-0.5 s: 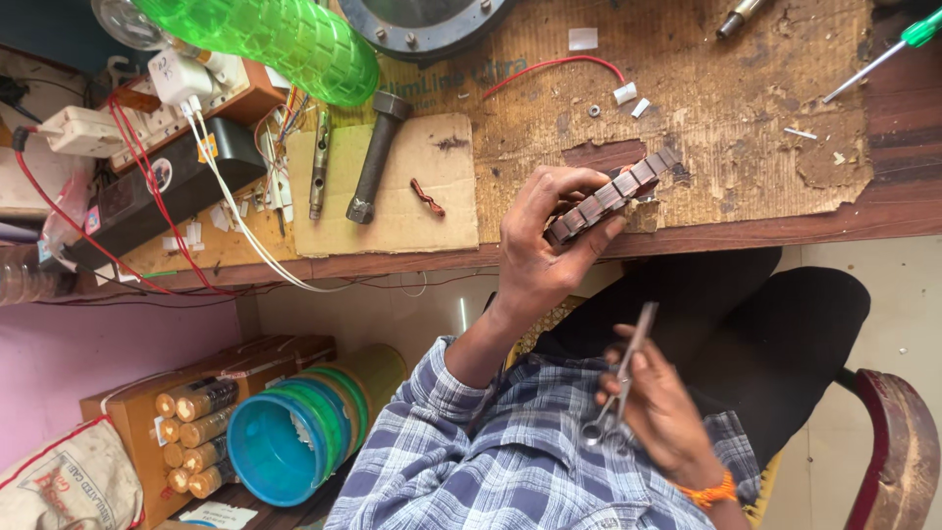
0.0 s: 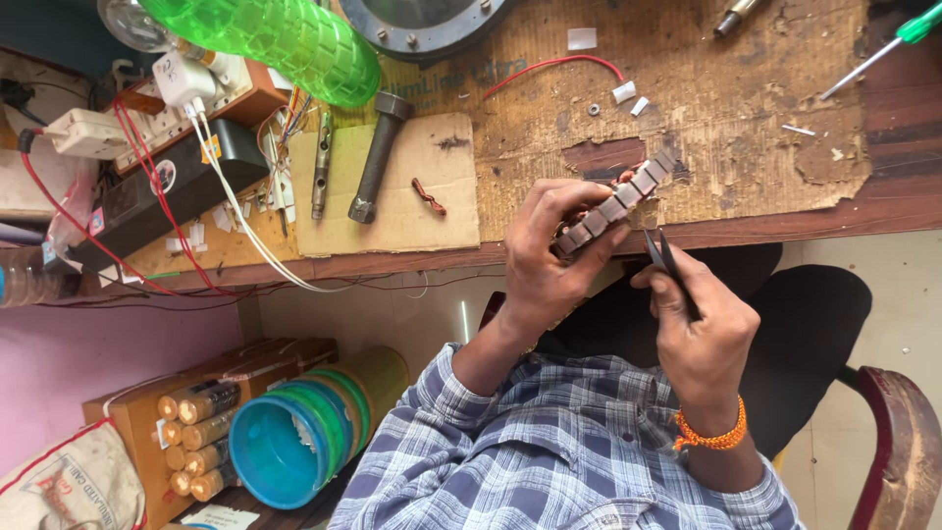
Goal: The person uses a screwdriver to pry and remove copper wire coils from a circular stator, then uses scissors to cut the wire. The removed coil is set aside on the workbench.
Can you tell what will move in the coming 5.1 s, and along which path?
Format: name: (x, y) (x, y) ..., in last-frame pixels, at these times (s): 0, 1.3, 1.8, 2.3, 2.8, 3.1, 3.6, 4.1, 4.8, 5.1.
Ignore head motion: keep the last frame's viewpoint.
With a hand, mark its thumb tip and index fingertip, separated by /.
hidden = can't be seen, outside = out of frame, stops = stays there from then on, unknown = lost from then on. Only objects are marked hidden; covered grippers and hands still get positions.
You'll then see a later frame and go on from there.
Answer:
circular stator with copper coils: (614, 205) (625, 212) (593, 176) (591, 177) (621, 197) (631, 208) (643, 240) (615, 249) (652, 232) (667, 185)
steel scissors: (671, 274) (638, 255) (756, 249) (811, 181) stops
left hand: (624, 228)/(603, 190) (623, 240)/(606, 199) (597, 198)/(571, 162) (585, 204)/(568, 160) (620, 226)/(607, 179) (631, 233)/(621, 188) (646, 266)/(651, 225) (608, 302)/(627, 286) (625, 282)/(645, 265) (642, 279)/(650, 194)
right hand: (652, 268)/(658, 239) (642, 259)/(617, 256) (809, 224)/(751, 230) (764, 159)/(767, 146) (653, 216)/(668, 216) (683, 203)/(704, 209) (697, 204)/(721, 212) (691, 240)/(700, 234) (715, 274)/(694, 241) (715, 218)/(715, 187)

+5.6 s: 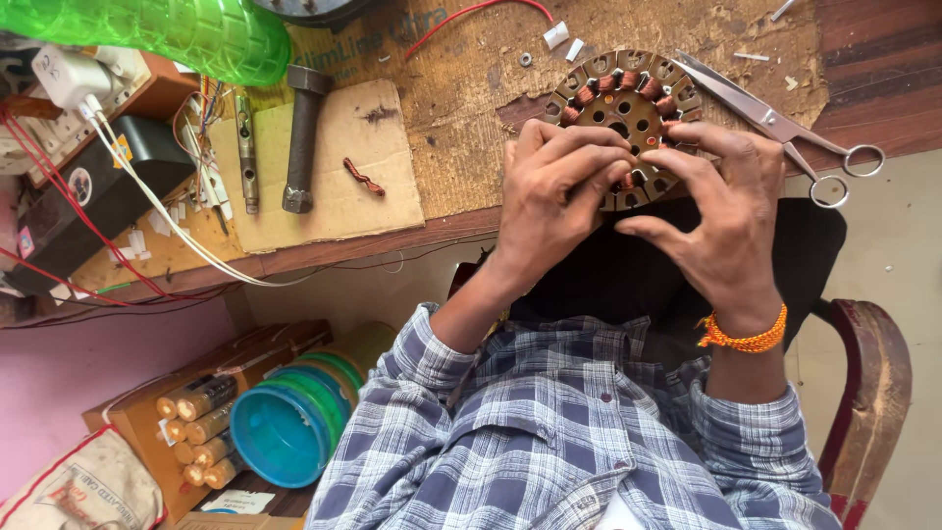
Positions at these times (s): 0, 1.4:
left hand: (624, 171)/(626, 159) (473, 190)/(486, 187)
right hand: (622, 218)/(658, 160) (751, 153)/(753, 145)

